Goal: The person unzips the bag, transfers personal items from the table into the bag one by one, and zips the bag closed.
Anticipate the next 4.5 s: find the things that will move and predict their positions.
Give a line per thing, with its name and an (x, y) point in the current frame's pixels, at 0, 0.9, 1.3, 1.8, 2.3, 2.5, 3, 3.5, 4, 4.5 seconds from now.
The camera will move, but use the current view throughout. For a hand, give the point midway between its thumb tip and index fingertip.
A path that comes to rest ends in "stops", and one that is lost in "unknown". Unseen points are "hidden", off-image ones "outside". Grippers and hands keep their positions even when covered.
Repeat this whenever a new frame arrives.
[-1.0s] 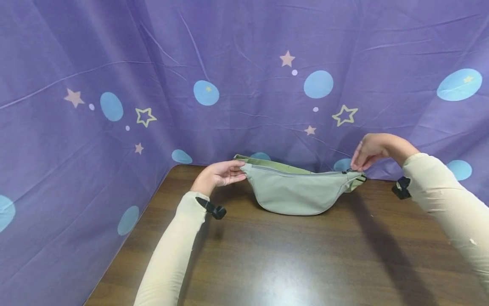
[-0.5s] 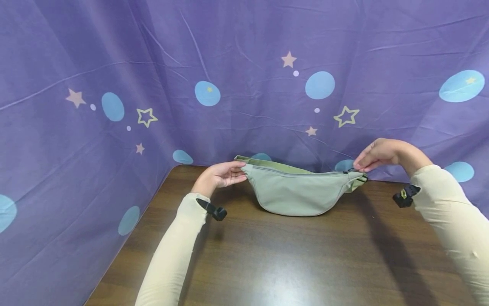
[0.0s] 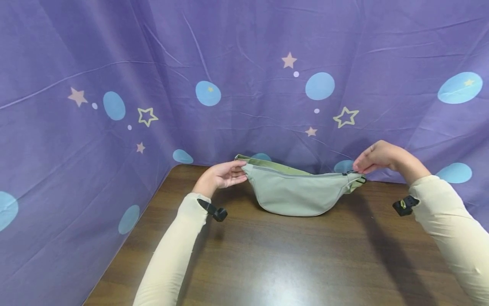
right hand: (348, 169) (348, 173) (348, 172) (358, 171) (354, 183) (352, 180) (347, 176) (347, 176) (346, 175) (345, 171)

